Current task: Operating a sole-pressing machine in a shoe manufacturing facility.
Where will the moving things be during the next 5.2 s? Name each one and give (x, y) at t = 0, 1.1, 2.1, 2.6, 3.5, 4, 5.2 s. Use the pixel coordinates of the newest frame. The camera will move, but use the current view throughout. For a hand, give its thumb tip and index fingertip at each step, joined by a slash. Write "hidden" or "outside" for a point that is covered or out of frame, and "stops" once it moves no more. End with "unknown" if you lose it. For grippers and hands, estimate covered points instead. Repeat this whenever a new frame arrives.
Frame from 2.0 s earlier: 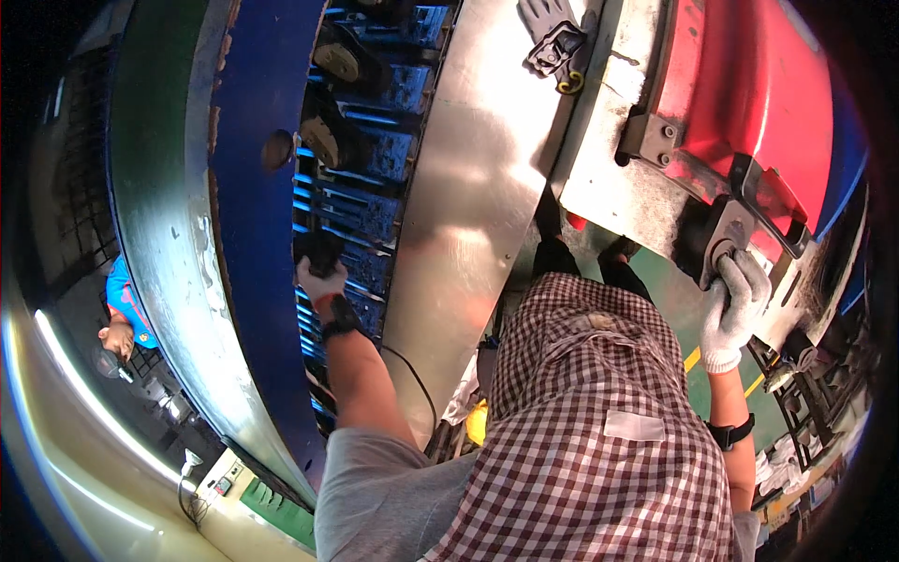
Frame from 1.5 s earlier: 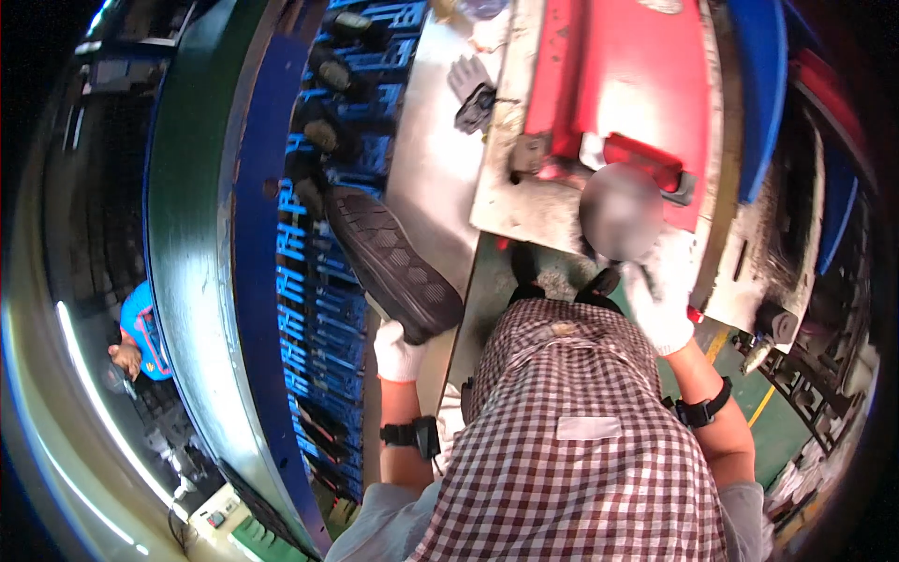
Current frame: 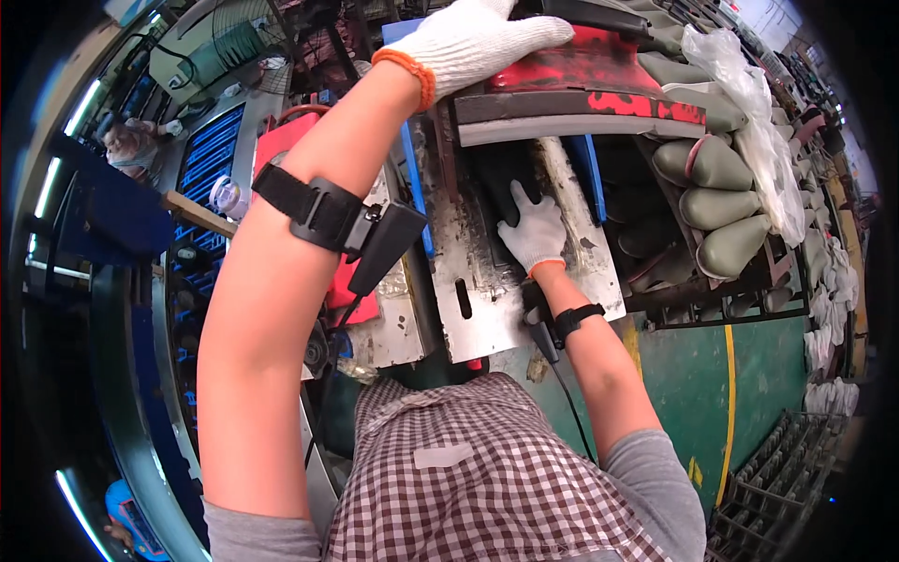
red press lid with black handle: (576, 77) (511, 171) stops
cam locking lever with brass handle: (538, 351) (568, 337) (554, 329) (542, 322) stops
left hand: (558, 30)/(519, 2) (528, 293)/(529, 260) (305, 313)/(299, 310) (318, 299)/(310, 310) (344, 323)/(319, 319) stops
right hand: (504, 225)/(517, 182) (589, 335)/(574, 337) (303, 434)/(294, 410) (292, 417)/(281, 391) (603, 290)/(606, 287) stops

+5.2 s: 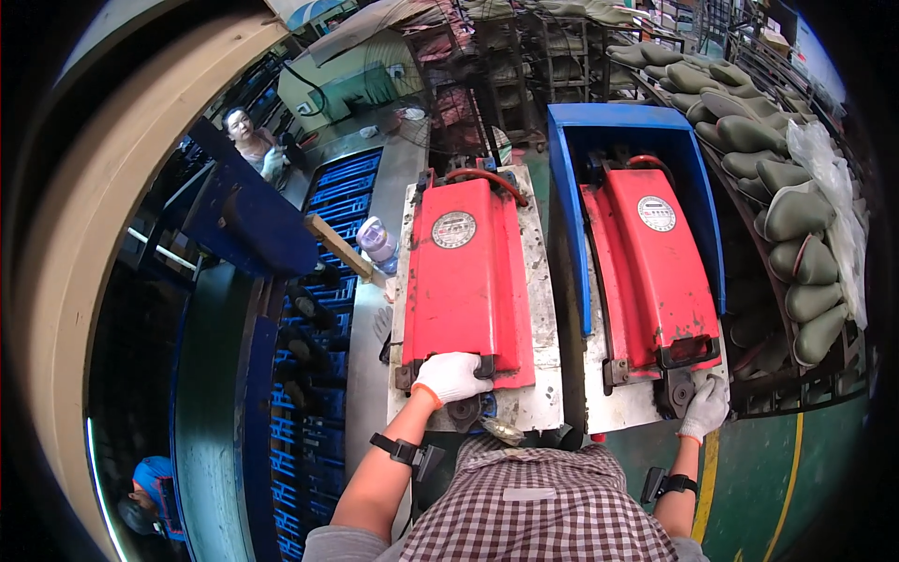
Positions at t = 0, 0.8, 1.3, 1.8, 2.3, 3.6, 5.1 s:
cam locking lever with brass handle: (487, 423) (487, 423) (487, 423) (487, 423) (487, 423) (490, 423) (442, 435)
right hand: (712, 380)/(713, 378) (713, 381)/(715, 378) (713, 381)/(714, 377) (712, 381)/(715, 378) (712, 380)/(715, 376) (489, 428)/(497, 433) (437, 441)/(445, 460)

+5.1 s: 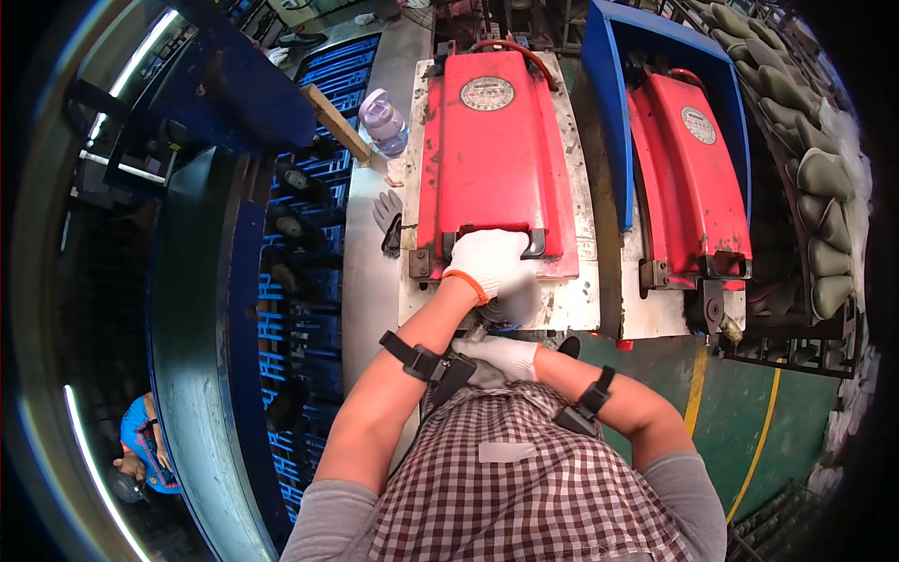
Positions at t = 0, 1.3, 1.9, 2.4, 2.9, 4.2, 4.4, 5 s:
black shoe on a green last: hidden (529, 297) (535, 321) (501, 315) (389, 272) (277, 300) stops
red press lid with black handle: (489, 157) (463, 57) stops
left hand: (543, 268)/(508, 259) (494, 252)/(492, 202) (520, 294)/(512, 238) (471, 274)/(468, 246) (383, 298)/(408, 266) (275, 392)/(289, 388) (261, 393)/(270, 391) (284, 377)/(293, 379)
right hand: (457, 344)/(464, 366) (611, 357)/(571, 315) (602, 354)/(557, 321) (596, 334)/(545, 322) (464, 303)/(448, 258) (477, 307)/(469, 290) (472, 305)/(466, 289) (469, 308)/(468, 296)

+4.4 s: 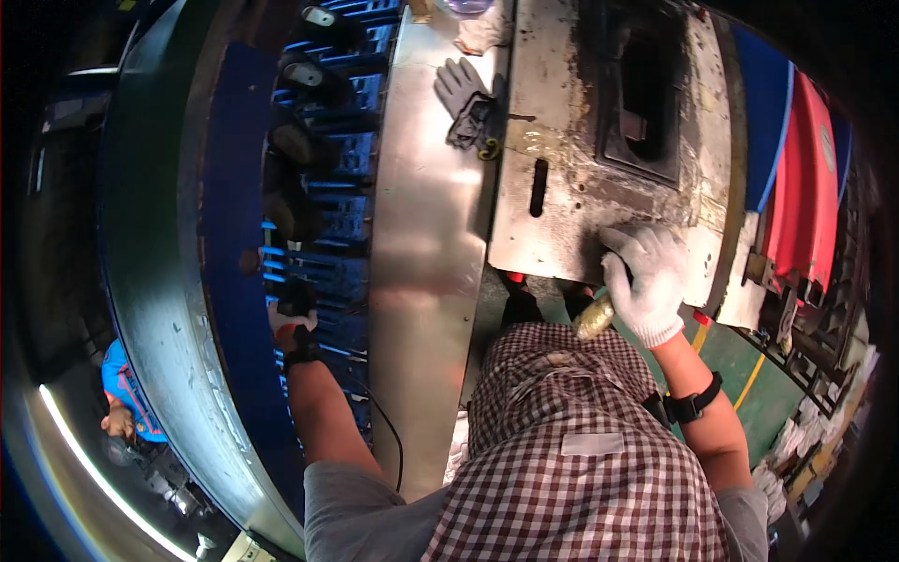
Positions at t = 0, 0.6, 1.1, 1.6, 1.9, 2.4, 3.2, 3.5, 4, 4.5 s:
black shoe on a green last: (295, 298) (291, 304) (346, 320) (639, 107) (640, 68) (650, 75) hidden hidden hidden hidden
red press lid with black handle: hidden hidden hidden hidden hidden hidden (686, 74) (703, 81) (751, 105) (751, 105)
cam locking lever with brass handle: (601, 309) (601, 309) (601, 309) (601, 309) (601, 309) (601, 309) (666, 323) (722, 341) (800, 371) (800, 371)
cam locking lever with brass handle: (784, 330) (784, 330) (784, 330) (784, 330) (784, 330) (784, 330) (784, 330) (784, 330) (774, 323) (753, 325)
left hand: (249, 317)/(259, 311) (277, 293)/(288, 293) (339, 353)/(357, 322) (508, 212)/(445, 107) unknown
right hand: (613, 256)/(610, 233) (606, 259)/(608, 242) (602, 266)/(602, 248) (637, 159)/(654, 94) (619, 98)/(644, 61) (665, 130)/(661, 105) (589, 275)/(543, 272) (649, 295)/(619, 297) (789, 320)/(787, 317) (741, 347)/(736, 351)

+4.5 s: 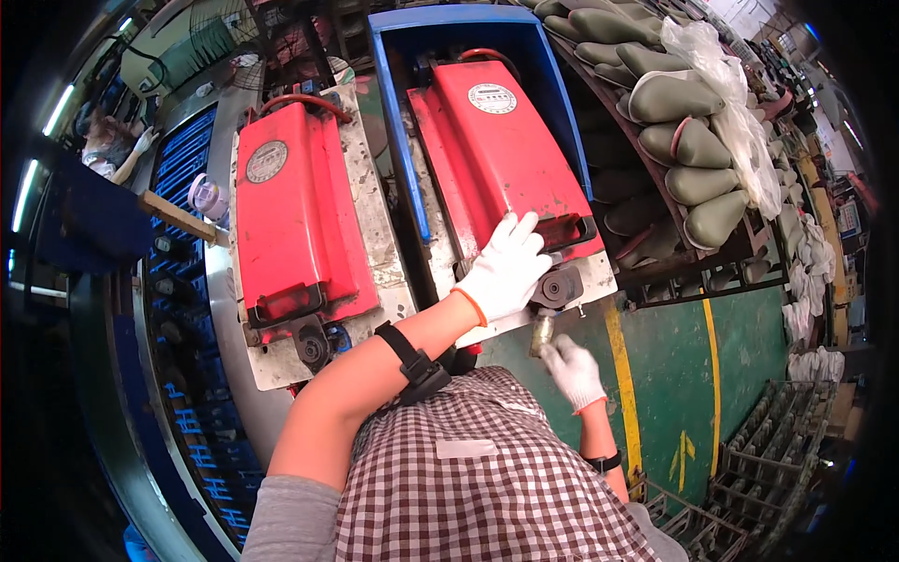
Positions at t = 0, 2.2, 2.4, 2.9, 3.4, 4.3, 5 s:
black shoe on a green last: hidden (399, 335) (398, 330) (401, 323) (352, 313) (216, 405) (181, 398)
red press lid with black handle: (503, 162) (545, 62) stops
left hand: (537, 273)/(551, 256) (343, 302)/(336, 261) (346, 292)/(327, 245) (337, 273)/(335, 249) (248, 258)/(265, 244) (219, 420)/(221, 406) (189, 412)/(181, 422)
right hand: (546, 345)/(554, 350) (474, 339)/(432, 326) (477, 334)/(434, 325) (475, 319)/(431, 315) (411, 268)/(371, 296) (339, 363)/(318, 338) (397, 367)/(377, 333)

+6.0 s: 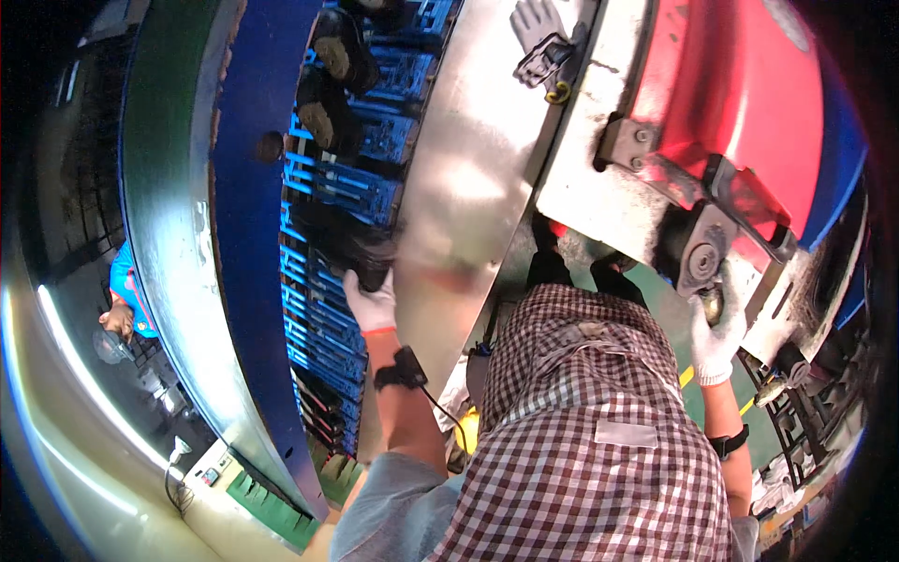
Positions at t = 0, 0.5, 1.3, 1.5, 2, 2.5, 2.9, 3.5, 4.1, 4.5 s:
black shoe on a green last: (351, 244) (616, 187) (838, 215) (836, 210) hidden hidden hidden hidden hidden hidden
red press lid with black handle: hidden hidden hidden hidden (849, 175) (803, 169) (806, 176) (850, 219) stops
cam locking lever with brass handle: (709, 288) (709, 288) (709, 288) (709, 288) (709, 288) (709, 288) (709, 288) (709, 288) (566, 220) (567, 224)
cam locking lever with brass handle: (780, 385) (780, 385) (780, 385) (780, 385) (780, 385) (734, 363) (751, 365) (773, 396) stops
left hand: (343, 274)/(350, 256) (580, 336)/(583, 235) unknown
right hand: (697, 301)/(721, 266) (695, 359)/(733, 255) (817, 239)/(842, 224) (811, 236)/(836, 222) (818, 318)/(825, 304) (732, 364)/(719, 342) (758, 380)/(751, 369) (731, 356)/(724, 359) (549, 240)/(571, 213) (548, 238)/(572, 220)

